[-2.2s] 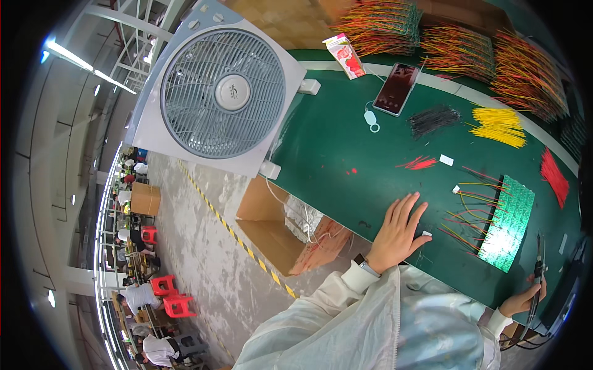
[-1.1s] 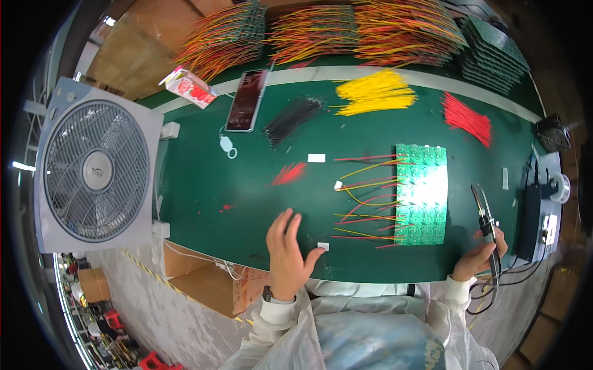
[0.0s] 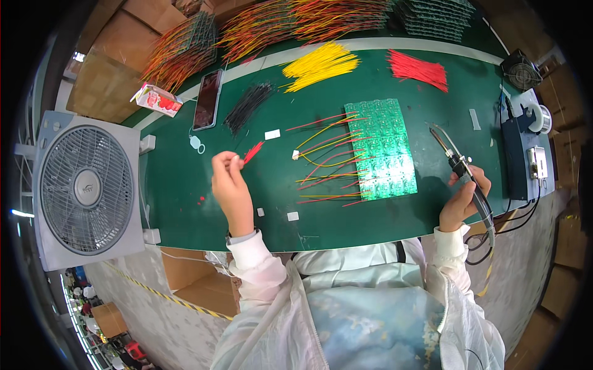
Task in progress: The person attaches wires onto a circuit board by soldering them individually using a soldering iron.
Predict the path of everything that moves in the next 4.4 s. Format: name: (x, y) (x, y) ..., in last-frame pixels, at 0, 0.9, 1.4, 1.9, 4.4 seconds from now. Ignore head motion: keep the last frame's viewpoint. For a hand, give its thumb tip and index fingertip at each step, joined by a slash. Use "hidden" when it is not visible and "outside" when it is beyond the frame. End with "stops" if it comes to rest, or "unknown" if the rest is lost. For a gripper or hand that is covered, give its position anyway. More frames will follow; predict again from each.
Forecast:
soldering iron with solder feeder: (461, 167) (449, 199) (430, 227) stops
short red wire: (240, 159) (324, 182) (375, 197) stops
left hand: (235, 157)/(237, 156) (369, 203)/(371, 199) stops
right hand: (472, 184)/(469, 170) (459, 209)/(457, 197) (439, 234)/(439, 221) (430, 237)/(433, 226) (435, 239)/(436, 224)

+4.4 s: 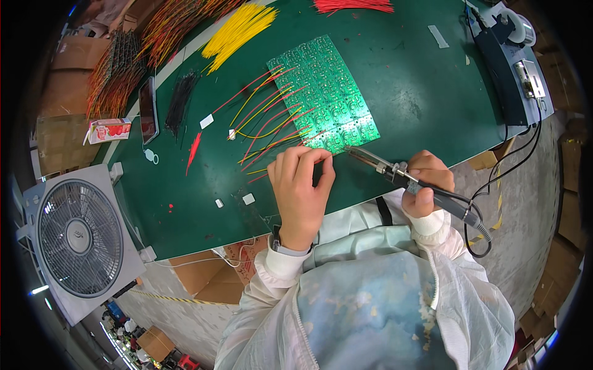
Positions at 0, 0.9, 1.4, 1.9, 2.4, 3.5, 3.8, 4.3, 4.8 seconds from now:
soldering iron with solder feeder: (406, 180) (427, 128) (461, 90) (495, 112) (471, 23) (402, 35) (383, 31) (382, 34) outside
short red wire: (334, 154) hidden hidden (302, 161) stops
left hand: (329, 160)/(326, 157) (331, 162)/(329, 157) (332, 158)/(329, 150) (331, 182)/(328, 173) (400, 164)/(419, 126) (375, 157)/(388, 127) (377, 154)/(386, 128) (383, 156)/(393, 128) unknown
right hand: (416, 193)/(415, 173) (446, 137)/(436, 127) (474, 95)/(464, 86) (519, 123)/(504, 112) (499, 28)/(477, 21) (407, 33)/(400, 30) (396, 30)/(392, 26) (399, 36)/(394, 30) outside

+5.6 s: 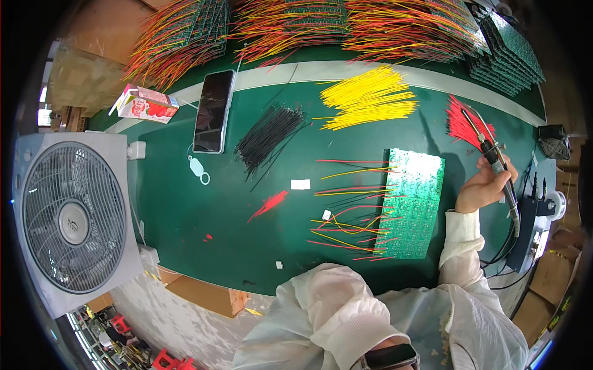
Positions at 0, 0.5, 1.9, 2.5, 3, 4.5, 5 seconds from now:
soldering iron with solder feeder: (493, 157) (491, 161) (482, 178) (470, 208) (468, 207) (464, 205) (463, 207)
thin black wire: hidden hidden (302, 149) (401, 177) stops
right hand: (508, 173)/(499, 158) (505, 173)/(498, 157) (503, 192)/(490, 174) (488, 225)/(478, 202) (487, 225)/(478, 202) (480, 225)/(475, 199) (475, 229)/(473, 201)

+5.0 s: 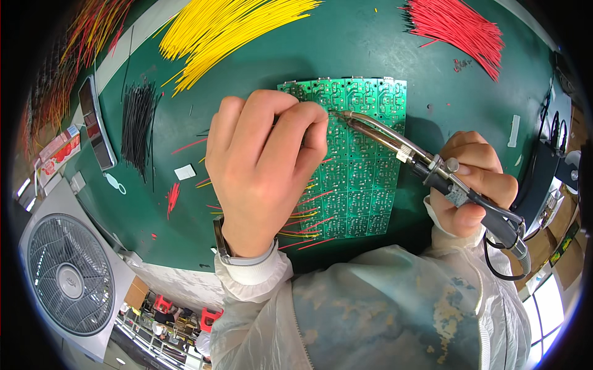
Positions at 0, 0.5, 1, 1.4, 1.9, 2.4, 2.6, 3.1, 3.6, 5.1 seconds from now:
soldering iron with solder feeder: (444, 182) (451, 185) (451, 183) (460, 178) (461, 172) (455, 200) (451, 203) (441, 206) (438, 207) (430, 213)
thin black wire: (330, 114) (332, 113) (333, 112) (267, 120) stops
thin black wire: hidden hidden hidden hidden (152, 113) (310, 148) (334, 140) (333, 144) stops
left hand: (301, 120)/(311, 117) (305, 122)/(314, 115) (310, 121)/(316, 115) (201, 121)/(191, 111) (160, 103)/(155, 98) (288, 167)/(284, 161) (315, 153)/(317, 146) stops
right hand: (460, 236)/(466, 171) (471, 240)/(472, 175) (474, 235)/(475, 170) (487, 224)/(479, 167) (486, 212)/(475, 162) (479, 240)/(472, 192) (472, 249)/(469, 197) (461, 246)/(460, 193) (456, 244)/(457, 194) (445, 253)/(452, 201)

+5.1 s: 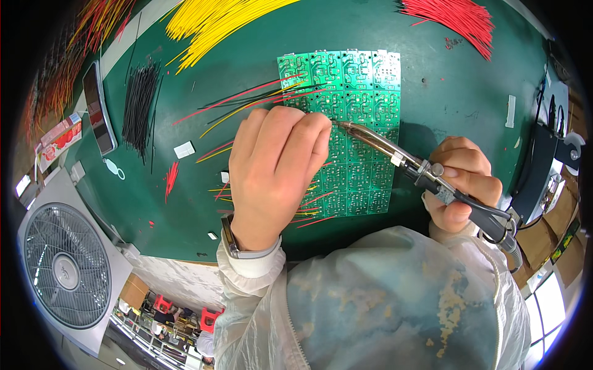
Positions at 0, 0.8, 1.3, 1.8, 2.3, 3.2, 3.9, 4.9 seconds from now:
soldering iron with solder feeder: (431, 183) (453, 174) (455, 169) (456, 169) (454, 187) (460, 186) (462, 130) (443, 133)
green circuit board panel with wires: (343, 134) (343, 134) (343, 134) (343, 134) (343, 134) (339, 116) (336, 80) (336, 80)
thin black wire: (334, 123) (309, 136) (285, 69) stops
thin black wire: hidden hidden hidden (132, 110) (292, 177) (338, 187) (321, 99) hidden
left hand: (314, 131)/(317, 122) (322, 133)/(324, 122) (146, 102)/(133, 98) (139, 95)/(133, 94) (302, 167)/(301, 158) (354, 209)/(363, 201) (313, 110)/(309, 99) unknown
right hand: (450, 224)/(453, 171) (480, 215)/(472, 165) (482, 204)/(471, 158) (483, 208)/(472, 160) (479, 230)/(470, 177) (487, 224)/(475, 177) (499, 161)/(477, 115) (474, 166)/(460, 114)

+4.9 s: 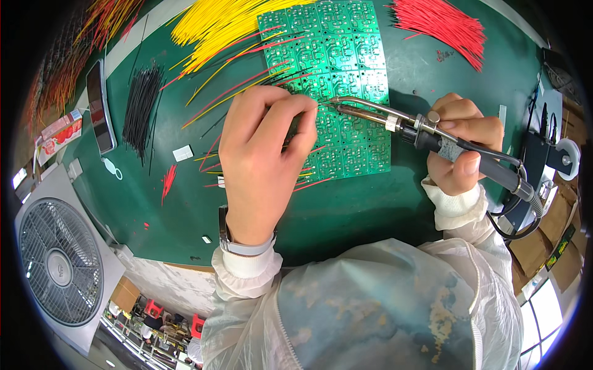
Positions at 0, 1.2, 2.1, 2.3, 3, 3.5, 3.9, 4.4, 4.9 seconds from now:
soldering iron with solder feeder: (432, 142) hidden (430, 144) (430, 145) (428, 145) (440, 142) stops
thin black wire: hidden (323, 104) (323, 103) (324, 102) (324, 101) (325, 100) (279, 122) stops

